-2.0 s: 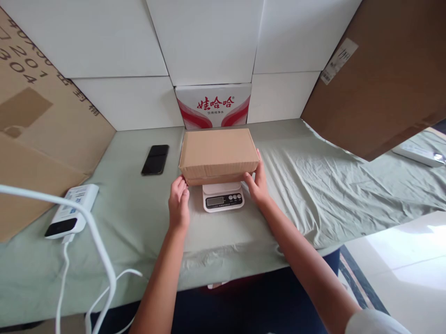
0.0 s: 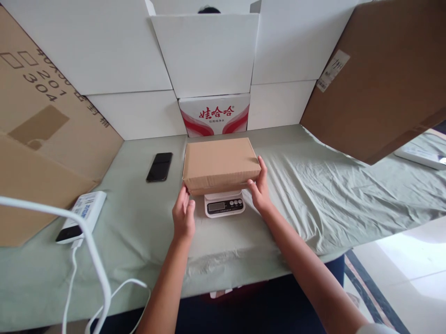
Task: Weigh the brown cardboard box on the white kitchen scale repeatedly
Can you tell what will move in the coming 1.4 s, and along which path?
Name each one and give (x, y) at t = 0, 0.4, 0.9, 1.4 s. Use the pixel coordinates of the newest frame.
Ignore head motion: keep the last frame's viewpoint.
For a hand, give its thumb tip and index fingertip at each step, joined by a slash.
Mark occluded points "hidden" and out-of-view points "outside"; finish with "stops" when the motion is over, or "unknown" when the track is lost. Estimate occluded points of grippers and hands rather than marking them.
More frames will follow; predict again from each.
small brown cardboard box: (221, 165) (221, 165) (218, 154) (217, 145)
left hand: (191, 199)/(184, 183) (192, 200)/(185, 183) (189, 189)/(184, 175) (193, 158)/(194, 157)
right hand: (248, 180)/(258, 157) (249, 179)/(258, 158) (252, 164)/(253, 146) (240, 150)/(243, 137)

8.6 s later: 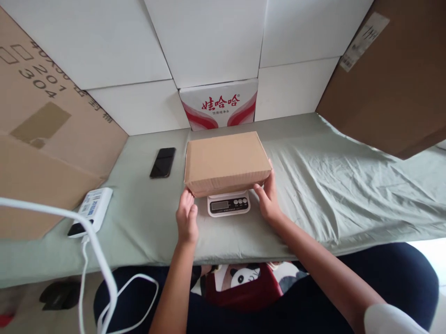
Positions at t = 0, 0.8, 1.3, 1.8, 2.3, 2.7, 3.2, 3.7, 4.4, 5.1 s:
small brown cardboard box: (227, 163) (227, 164) (227, 164) (227, 162) (221, 135) (222, 140) (223, 139) (221, 137) (222, 165) (224, 165)
left hand: (194, 203)/(188, 184) (193, 203)/(188, 183) (193, 203)/(187, 184) (195, 204)/(190, 183) (196, 153)/(196, 148) (193, 155)/(193, 149) (197, 155)/(199, 149) (196, 173)/(188, 156) (187, 202)/(185, 186) (188, 205)/(183, 185)
right hand: (255, 185)/(266, 160) (256, 185)/(266, 160) (257, 185)/(269, 161) (258, 183)/(272, 155) (244, 146)/(251, 130) (251, 143)/(258, 128) (245, 146)/(252, 130) (250, 161)/(264, 134) (257, 185)/(265, 160) (260, 184)/(268, 160)

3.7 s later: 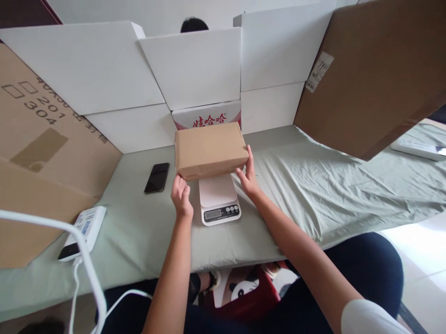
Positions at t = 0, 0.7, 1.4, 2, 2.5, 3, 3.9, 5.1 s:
small brown cardboard box: (210, 151) (213, 176) (214, 176) (211, 155) (212, 153) (212, 153) (212, 153) (213, 176)
left hand: (189, 184)/(181, 170) (181, 213)/(179, 198) (182, 215)/(177, 197) (181, 190)/(177, 175) (189, 168)/(189, 163) (178, 167)/(181, 164) (184, 165)/(188, 163) (185, 213)/(179, 197)
right hand: (237, 171)/(247, 147) (244, 192)/(249, 169) (246, 190)/(252, 168) (244, 170)/(248, 149) (232, 159)/(237, 145) (249, 153)/(256, 143) (236, 157)/(237, 147) (242, 196)/(251, 170)

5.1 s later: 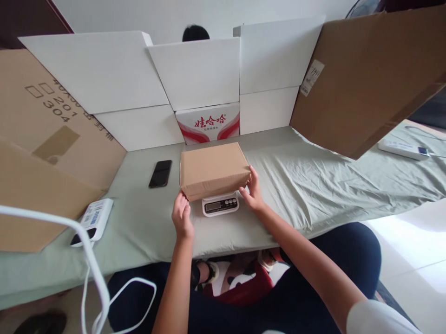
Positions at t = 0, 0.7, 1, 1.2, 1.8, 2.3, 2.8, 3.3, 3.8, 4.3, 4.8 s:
small brown cardboard box: (213, 171) (215, 171) (215, 170) (215, 170) (215, 170) (213, 168) (211, 147) (212, 151) stops
left hand: (188, 203)/(182, 190) (190, 201)/(183, 188) (188, 201)/(181, 187) (188, 202)/(181, 188) (188, 201)/(183, 188) (189, 201)/(182, 186) (190, 163)/(189, 156) (190, 164)/(191, 162) (182, 164)/(184, 160) (183, 163)/(185, 160) (186, 163)/(188, 160)
right hand: (240, 189)/(248, 166) (241, 186)/(249, 167) (246, 184)/(255, 164) (246, 183)/(254, 163) (246, 182)/(250, 164) (243, 180)/(248, 160) (231, 155)/(237, 140) (232, 154)/(236, 142) stops

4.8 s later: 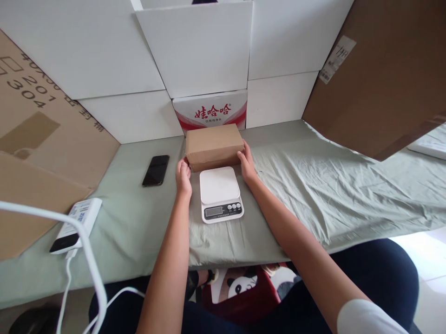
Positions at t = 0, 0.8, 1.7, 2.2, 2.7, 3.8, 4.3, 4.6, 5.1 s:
small brown cardboard box: (214, 148) (214, 144) (221, 168) stops
left hand: (183, 160)/(187, 156) (186, 161)/(190, 157) (187, 208)/(185, 189) stops
right hand: (238, 151)/(240, 139) (237, 152)/(239, 138) (250, 192)/(258, 167) (248, 192)/(254, 169) stops

